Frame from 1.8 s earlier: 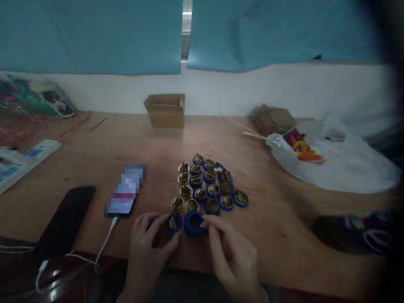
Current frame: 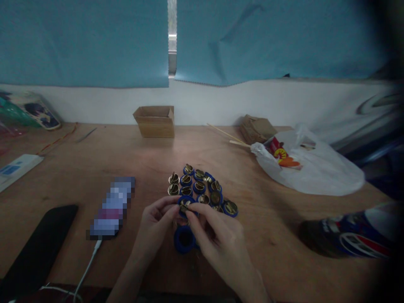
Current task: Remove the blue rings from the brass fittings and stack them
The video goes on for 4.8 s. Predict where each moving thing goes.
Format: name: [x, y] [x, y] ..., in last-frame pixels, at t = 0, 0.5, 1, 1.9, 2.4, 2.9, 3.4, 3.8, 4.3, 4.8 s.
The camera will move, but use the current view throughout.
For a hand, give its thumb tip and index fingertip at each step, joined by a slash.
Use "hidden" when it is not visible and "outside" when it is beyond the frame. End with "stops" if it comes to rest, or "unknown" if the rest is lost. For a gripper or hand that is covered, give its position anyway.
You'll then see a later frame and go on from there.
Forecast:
brass fitting with blue ring: [186, 206] [188, 218] [188, 219] [184, 222] [185, 227] [187, 227] [190, 218] [190, 215] [190, 215] [165, 204]
left hand: [181, 205]/[183, 199] [182, 214]/[185, 207] [180, 210]/[186, 208] [175, 213]/[181, 209] [175, 213]/[180, 215] [178, 215]/[184, 218] [185, 219]/[188, 205] [188, 224]/[188, 203] [185, 218]/[188, 205] [162, 202]/[160, 197]
right hand: [192, 215]/[186, 209] [199, 217]/[193, 202] [198, 218]/[189, 210] [196, 224]/[187, 206] [196, 226]/[187, 209] [200, 227]/[193, 212] [203, 221]/[196, 210] [201, 223]/[195, 209] [201, 221]/[198, 200] [206, 250]/[204, 249]

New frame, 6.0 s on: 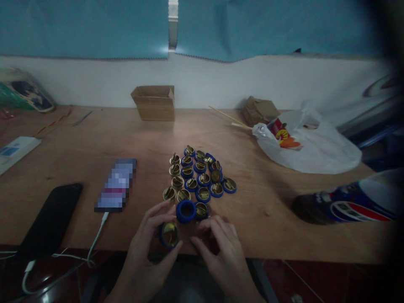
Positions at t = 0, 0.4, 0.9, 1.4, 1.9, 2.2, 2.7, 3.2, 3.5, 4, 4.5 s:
brass fitting with blue ring: [169, 234] [164, 230] [170, 240] [171, 242] [173, 235] [170, 238] [180, 239] [176, 235] [182, 243] [187, 247] [191, 244]
thin metal pin: [194, 242] [194, 242] [201, 234] [195, 236] [195, 240] [200, 234] [209, 223] [198, 234] [192, 240] hidden hidden
left hand: [175, 240]/[175, 219] [171, 233]/[166, 215] [176, 244]/[179, 226] [183, 238]/[190, 232] [184, 240]/[195, 237] [181, 242]/[182, 211] [190, 250]/[181, 214] [188, 246]/[180, 216] [195, 263]/[185, 227] [203, 272]/[192, 228] [198, 256]/[196, 225]
right hand: [196, 236]/[199, 235] [200, 231]/[198, 237] [206, 229]/[207, 236] [203, 230]/[203, 239] [199, 242]/[196, 240] [208, 230]/[209, 243] [211, 221]/[208, 235] [208, 225]/[207, 243] [201, 228]/[199, 245] [200, 237]/[200, 246] [197, 252]/[209, 255]

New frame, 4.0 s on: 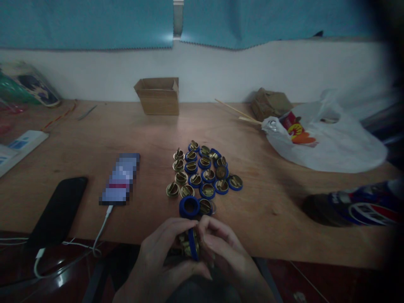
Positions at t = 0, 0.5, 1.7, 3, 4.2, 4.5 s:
brass fitting with blue ring: [190, 243] [195, 241] [182, 233] [149, 205] hidden hidden
left hand: [206, 269]/[196, 225] [202, 254]/[200, 222] [186, 242]/[188, 217] [152, 207]/[151, 190] [171, 214]/[168, 197] [171, 215]/[168, 198]
right hand: [204, 235]/[204, 243] [201, 250]/[214, 253] [185, 245]/[188, 244] [220, 217]/[220, 219] [205, 212]/[205, 202] [206, 210]/[206, 203]

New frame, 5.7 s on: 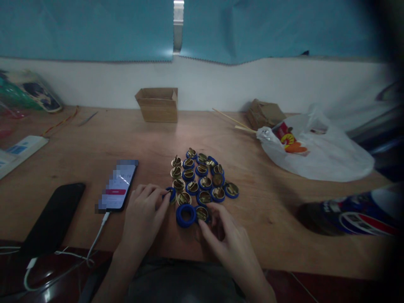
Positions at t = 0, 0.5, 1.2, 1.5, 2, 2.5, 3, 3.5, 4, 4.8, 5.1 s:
blue plastic ring: [170, 194] [180, 203] [189, 225] [186, 223] [188, 220] [183, 228] [183, 232] [185, 230] [190, 221] [187, 212] [188, 214]
round brass fitting: [171, 196] [180, 204] [188, 227] [185, 226] [188, 223] [183, 234] [182, 243] [185, 234] [191, 223] [188, 214] [185, 216]
left hand: [167, 195]/[167, 198] [168, 214]/[177, 207] [177, 230]/[187, 228] [169, 230]/[179, 219] [176, 228]/[186, 219] [170, 228]/[179, 223] [174, 231]/[182, 226] [176, 232]/[185, 221] [183, 230]/[189, 214] [182, 218]/[187, 206] [188, 236]/[189, 204]
right hand: [203, 219]/[205, 207] [204, 231]/[202, 210] [196, 235]/[191, 207] [194, 235]/[189, 209] [195, 231]/[192, 207] [195, 237]/[187, 220] [195, 241]/[185, 228] [197, 229]/[189, 217] [200, 219]/[191, 209] [198, 218]/[190, 202] [197, 222]/[192, 204]

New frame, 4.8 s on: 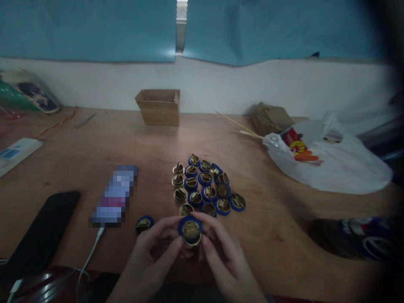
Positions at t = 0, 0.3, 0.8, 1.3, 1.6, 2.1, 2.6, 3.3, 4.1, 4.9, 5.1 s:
blue plastic ring: [190, 229] [191, 232] [167, 231] [171, 240] [170, 242] [167, 244] [174, 248] [188, 264] [193, 269] [190, 271] [188, 271]
round brass fitting: [191, 232] [187, 235] [168, 231] [173, 240] [171, 242] [169, 244] [176, 248] [188, 265] [190, 269] [187, 271] [186, 271]
thin metal pin: hidden hidden hidden hidden hidden [200, 256] [221, 268] [207, 244] [202, 282] [197, 290] hidden
left hand: [184, 237]/[189, 221] [191, 258]/[192, 221] [172, 245]/[168, 216] [176, 255]/[171, 223] [175, 258]/[171, 225] [173, 258]/[168, 227] [179, 264]/[176, 231] [191, 283]/[193, 245] [199, 283]/[197, 248] [197, 287]/[194, 249] [195, 288]/[193, 251]
right hand: [202, 236]/[192, 217] [201, 242]/[195, 222] [208, 253]/[207, 258] [203, 258]/[195, 248] [202, 256]/[199, 256] [202, 256]/[204, 263] [221, 263]/[220, 276] [208, 240]/[197, 231] [208, 270]/[211, 229] [203, 279]/[199, 267] [200, 282]/[199, 280]

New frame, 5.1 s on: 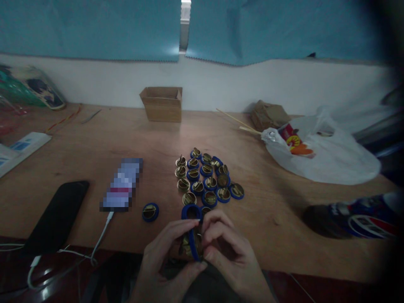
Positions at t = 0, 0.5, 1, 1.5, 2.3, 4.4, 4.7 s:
blue plastic ring: [194, 244] [193, 244] [180, 248] [176, 259] [177, 272] [187, 243] [184, 250]
round brass fitting: [192, 244] [191, 244] [182, 248] [179, 259] [178, 272] [190, 248] [187, 250]
left hand: [200, 259]/[198, 227] [198, 254]/[197, 227] [192, 260]/[189, 237] [191, 271]/[185, 249] [193, 278]/[190, 265] unknown
right hand: [205, 250]/[204, 251] [199, 244]/[203, 250] [184, 259]/[196, 253] [188, 270]/[197, 272] [194, 268]/[185, 270] [187, 275]/[186, 263] [196, 259]/[190, 259]

